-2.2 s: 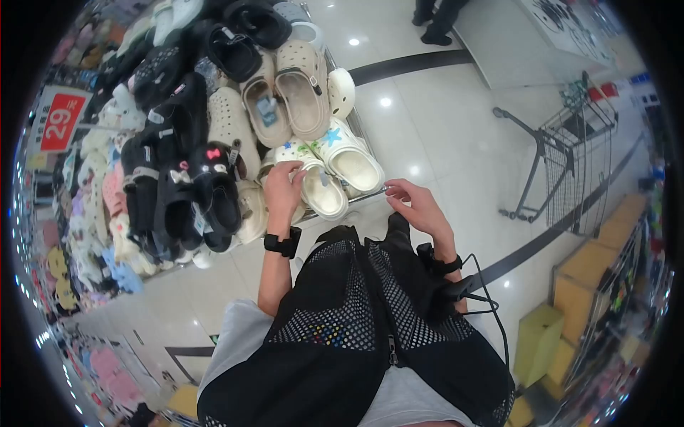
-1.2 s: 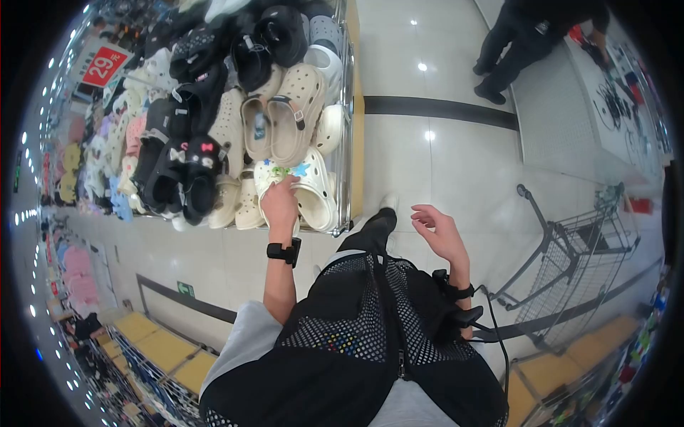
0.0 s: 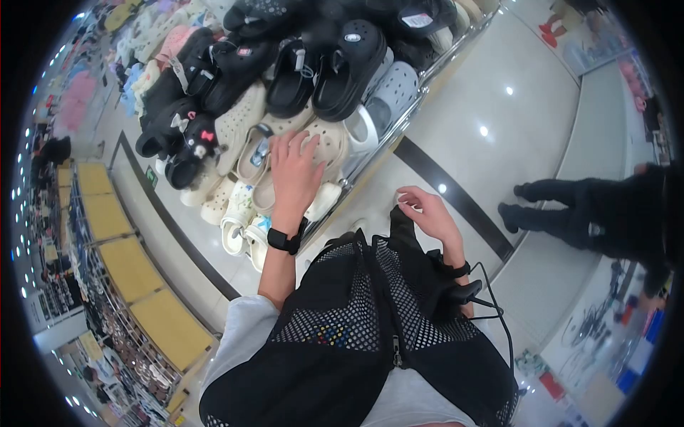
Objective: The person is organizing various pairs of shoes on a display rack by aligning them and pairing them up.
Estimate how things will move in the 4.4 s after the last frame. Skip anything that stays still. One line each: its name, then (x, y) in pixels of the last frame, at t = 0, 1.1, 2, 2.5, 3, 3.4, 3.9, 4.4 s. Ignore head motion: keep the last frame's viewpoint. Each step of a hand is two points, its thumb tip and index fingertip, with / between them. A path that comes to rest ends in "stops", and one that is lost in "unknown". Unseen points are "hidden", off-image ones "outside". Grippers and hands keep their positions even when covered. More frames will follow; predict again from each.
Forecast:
black clog with round crocodile logo: (348, 69) (348, 69) (352, 60) (358, 28) (362, 38) (364, 35) (376, 57) (368, 49)
black clog with F3 badge: (296, 73) (296, 73) (296, 73) hidden hidden hidden (323, 85) (319, 56)
left hand: (318, 159)/(316, 135) (339, 150)/(322, 128) (327, 141)/(312, 126) (337, 13)/outside (342, 17)/(320, 8) (346, 11)/(323, 4) (318, 46)/(305, 58) (303, 32)/(295, 24)
right hand: (402, 201)/(400, 188) (423, 138)/(414, 126) (366, 19)/(374, 17) (366, 12)/outside (365, 7)/outside (365, 7)/outside (370, 12)/(369, 8) (357, 11)/outside

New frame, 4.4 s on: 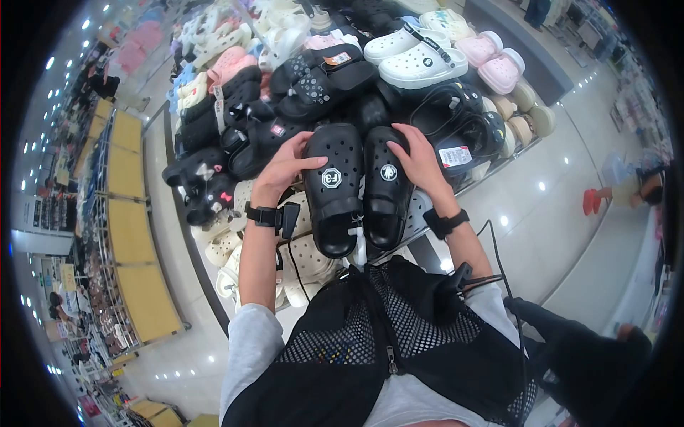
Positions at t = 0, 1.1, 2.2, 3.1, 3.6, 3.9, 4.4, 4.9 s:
black clog with round crocodile logo: (387, 187) (385, 205) (382, 188) (359, 201) (359, 196) stops
black clog with F3 badge: (333, 189) (336, 194) (333, 169) (340, 154) (338, 155) (342, 150) stops
left hand: (327, 158)/(325, 134) (333, 152)/(323, 136) (347, 199)/(333, 184) (330, 184)/(328, 174) (329, 187)/(322, 178) (337, 177)/(323, 165) (455, 159)/(448, 136) (457, 128)/(448, 108)
right hand: (391, 140)/(397, 122) (347, 146)/(351, 126) (394, 155)/(403, 140) (397, 194)/(397, 183) (450, 215)/(444, 207) (500, 232)/(495, 226) (508, 235)/(504, 228) (537, 202)/(533, 196)

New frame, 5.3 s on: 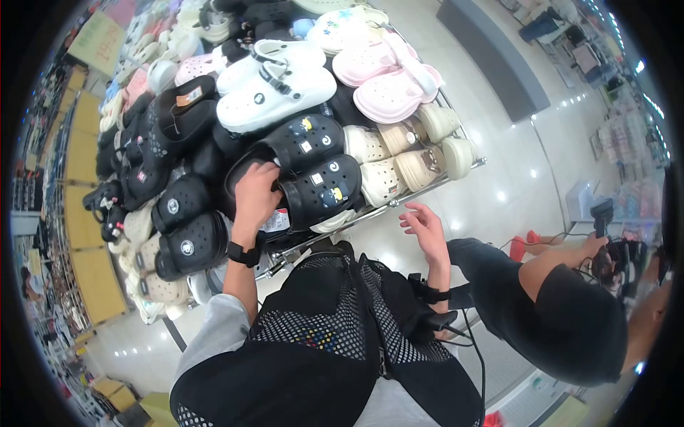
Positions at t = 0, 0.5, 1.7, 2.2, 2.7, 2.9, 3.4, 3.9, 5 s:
pair of black clogs with cartoon charms: (299, 174) (294, 189) (341, 203) (342, 186) (335, 197) (321, 205) (262, 210) (291, 168) (291, 168)
left hand: (274, 188)/(275, 171) (261, 206)/(262, 194) (349, 229)/(350, 217) (345, 217)/(340, 204) (350, 217)/(341, 210) (343, 222)/(330, 219) (240, 253)/(227, 233) (267, 169)/(265, 154) (425, 151)/(421, 129)
right hand: (408, 215)/(406, 205) (356, 160)/(350, 135) (381, 162)/(372, 135) (406, 178)/(382, 155) (389, 180)/(377, 163) (372, 185)/(365, 161) (396, 165)/(387, 155) (417, 175)/(412, 168) (488, 194)/(481, 190)

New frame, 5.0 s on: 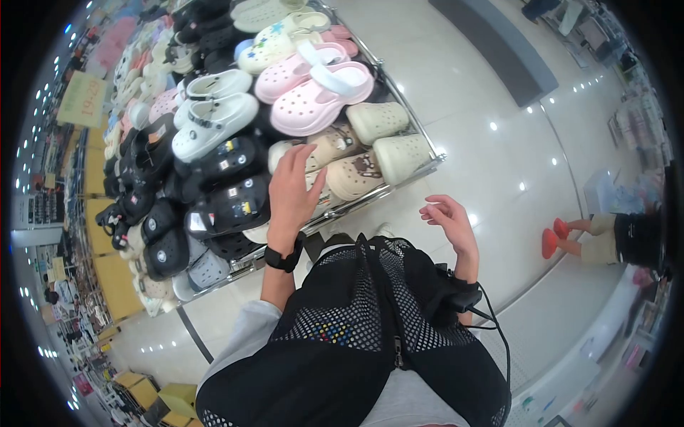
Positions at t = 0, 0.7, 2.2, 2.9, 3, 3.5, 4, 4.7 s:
left hand: (316, 169)/(305, 146) (406, 154)/(369, 137) (386, 159)/(357, 162) (396, 158)/(365, 163) (394, 155)/(365, 161) (388, 154)/(366, 164) (388, 155)/(361, 167) (350, 96)/(327, 100)
right hand: (429, 205)/(425, 198) (498, 178)/(493, 174) (463, 79)/(452, 81) (379, 123)/(348, 129) (370, 123)/(344, 131) (362, 124)/(350, 132) (360, 130)/(349, 136) (306, 38)/(296, 39)

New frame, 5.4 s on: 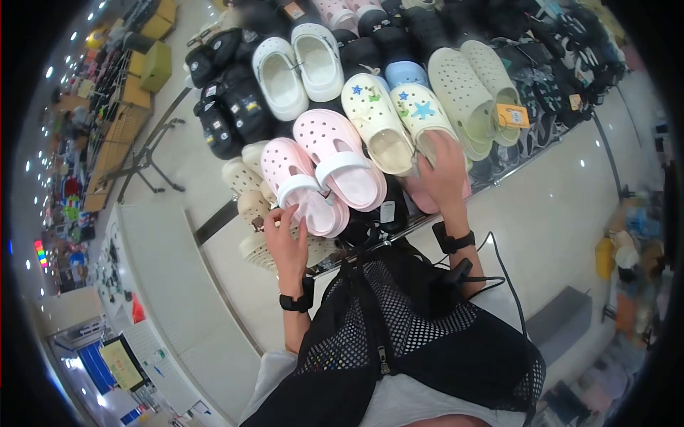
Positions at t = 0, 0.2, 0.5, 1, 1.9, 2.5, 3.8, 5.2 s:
left hand: (299, 215)/(293, 202) (297, 214)/(291, 200) (304, 225)/(296, 211) (310, 231)/(304, 217) (428, 205)/(429, 184) (431, 203)/(433, 188) (478, 53)/(461, 26) (449, 59)/(428, 38)
right hand: (427, 149)/(431, 129) (430, 169)/(434, 146) (417, 222)/(420, 199) (422, 229)/(423, 200) (460, 211)/(457, 197) (464, 211)/(461, 190) (488, 61)/(485, 43) (492, 55)/(488, 36)

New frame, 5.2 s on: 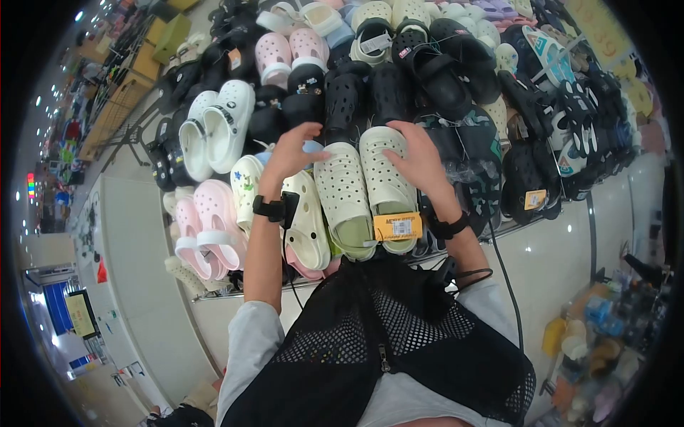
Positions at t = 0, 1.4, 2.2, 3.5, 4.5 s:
left hand: (331, 150)/(321, 120) (341, 181)/(335, 146) (339, 210)/(349, 186) (470, 243)/(485, 222) (515, 221)/(518, 196)
right hand: (387, 149)/(393, 122) (425, 179)/(426, 156) (409, 208)/(403, 191) (485, 245)/(504, 221) (527, 271)/(528, 257)

